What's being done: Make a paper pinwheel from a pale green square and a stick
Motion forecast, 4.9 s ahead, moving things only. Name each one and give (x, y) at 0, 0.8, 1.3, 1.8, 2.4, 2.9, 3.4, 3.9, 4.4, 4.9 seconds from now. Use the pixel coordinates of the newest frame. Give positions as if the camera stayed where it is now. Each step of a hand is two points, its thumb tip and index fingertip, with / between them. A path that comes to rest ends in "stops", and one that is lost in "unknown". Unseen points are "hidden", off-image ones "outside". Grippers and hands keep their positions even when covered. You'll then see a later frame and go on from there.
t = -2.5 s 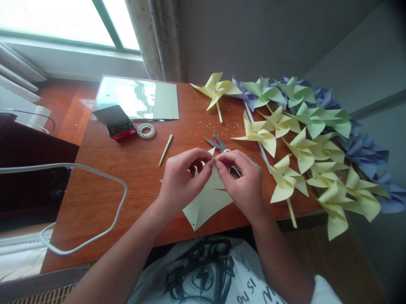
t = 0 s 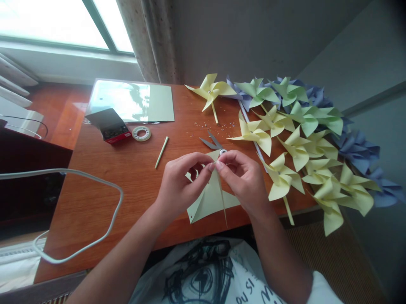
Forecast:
pale green paper square: (213, 194) (210, 190) (209, 188) (208, 183) (209, 183) (208, 184) (205, 184) (205, 186) (205, 186) (202, 189)
black and white scissors: (221, 150) (225, 155) (223, 156) (233, 162) (229, 168) (228, 168) (227, 168) (228, 168) (231, 154) (230, 149)
left hand: (214, 167)/(214, 170) (212, 165)/(212, 168) (210, 163)/(210, 166) (208, 162)/(210, 163) (206, 164)/(213, 163) (206, 164)/(212, 163) (205, 164)/(211, 163) (205, 167)/(213, 164) (211, 161)/(209, 164) (211, 163)/(208, 163)
right hand: (217, 164)/(217, 167) (234, 165)/(234, 155) (232, 171)/(235, 155) (232, 185)/(234, 157) (231, 186)/(232, 157) (231, 185)/(233, 157) (231, 184)/(232, 158) (232, 184)/(234, 158) (228, 175)/(230, 158) (236, 157)/(222, 161)

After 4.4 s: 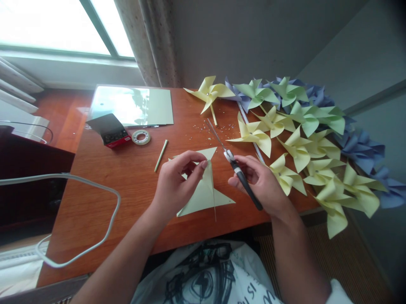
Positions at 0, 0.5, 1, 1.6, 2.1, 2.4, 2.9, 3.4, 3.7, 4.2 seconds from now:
pale green paper square: (204, 189) (200, 193) (197, 191) (198, 192) (198, 192) (198, 193) (198, 192) (199, 197) (199, 199) (199, 201)
right hand: (227, 178)/(229, 161) (234, 160)/(220, 163) (226, 169)/(229, 155) (231, 166)/(233, 153) (229, 166)/(233, 152) (230, 166)/(233, 152) (216, 172)/(211, 166) (217, 171)/(213, 171) (215, 174)/(211, 174) (217, 173)/(216, 178)

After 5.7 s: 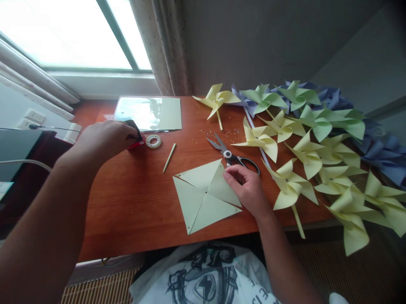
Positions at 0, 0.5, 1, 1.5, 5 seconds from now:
pale green paper square: (206, 193) (206, 193) (206, 194) (206, 194) (214, 169)
small metal pin: hidden hidden hidden (118, 131) (217, 166)
left hand: (135, 141)/(134, 144) (134, 140)/(135, 139) (133, 131)/(131, 129) (131, 133)/(129, 130) (192, 145)/(209, 146)
right hand: (224, 174)/(224, 176) (224, 175)/(224, 177) (224, 175)/(224, 178) (224, 175)/(224, 177) (237, 160)/(240, 152)

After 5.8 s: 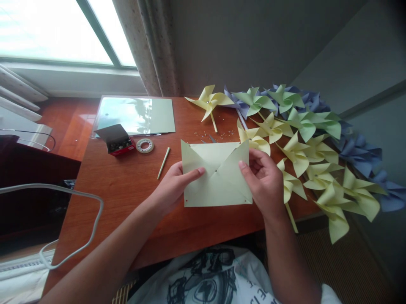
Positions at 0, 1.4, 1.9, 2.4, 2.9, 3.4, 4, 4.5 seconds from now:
pale green paper square: (216, 174) (206, 164) (205, 164) (205, 163) (204, 164) (207, 164) (208, 164) (210, 159)
small metal pin: (216, 171) (207, 163) (205, 164) (205, 162) (206, 163) hidden hidden hidden
left hand: (208, 170)/(209, 165) (202, 164)/(202, 163) (201, 166)/(197, 169) (199, 166)/(198, 166) (201, 165)/(200, 163) (202, 162)/(206, 166) (206, 165)/(212, 165) (221, 188)/(218, 165)
right hand: (240, 163)/(243, 152) (183, 204)/(183, 198) (189, 194)/(184, 192) (186, 198)/(182, 192) (198, 187)/(192, 188) (219, 170)/(214, 173) (221, 172)/(218, 177) (222, 170)/(221, 174)

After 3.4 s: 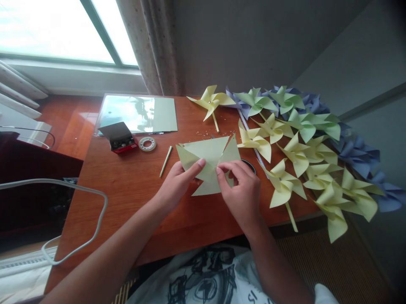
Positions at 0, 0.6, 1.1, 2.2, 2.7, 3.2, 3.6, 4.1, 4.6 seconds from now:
left hand: (205, 160)/(209, 165) (209, 163)/(214, 164) (224, 186)/(220, 163) (216, 174)/(212, 167) (212, 172)/(207, 162) (208, 168)/(202, 158) (213, 172)/(205, 161) (215, 174)/(207, 164) (216, 175)/(211, 165)
right hand: (221, 168)/(216, 171) (223, 170)/(220, 175) (224, 168)/(223, 172) (218, 174)/(218, 180) (223, 173)/(219, 175) (229, 191)/(218, 188) (217, 181)/(218, 186) (215, 177)/(217, 186) (218, 177)/(220, 186)

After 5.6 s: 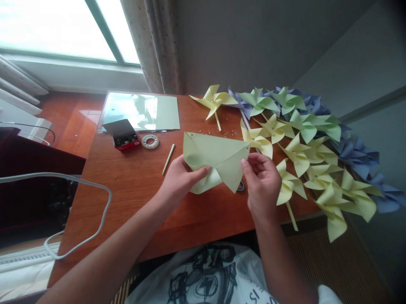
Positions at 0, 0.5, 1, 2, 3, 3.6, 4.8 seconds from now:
pale green paper square: (214, 162) (208, 161) (206, 163) (207, 163) (207, 163) (206, 164) (209, 165)
right hand: (243, 161)/(246, 158) (229, 176)/(220, 171) (226, 175)/(214, 173) (229, 173)/(218, 173) (232, 176)/(218, 174) (222, 180)/(212, 174) (215, 165)/(213, 162)

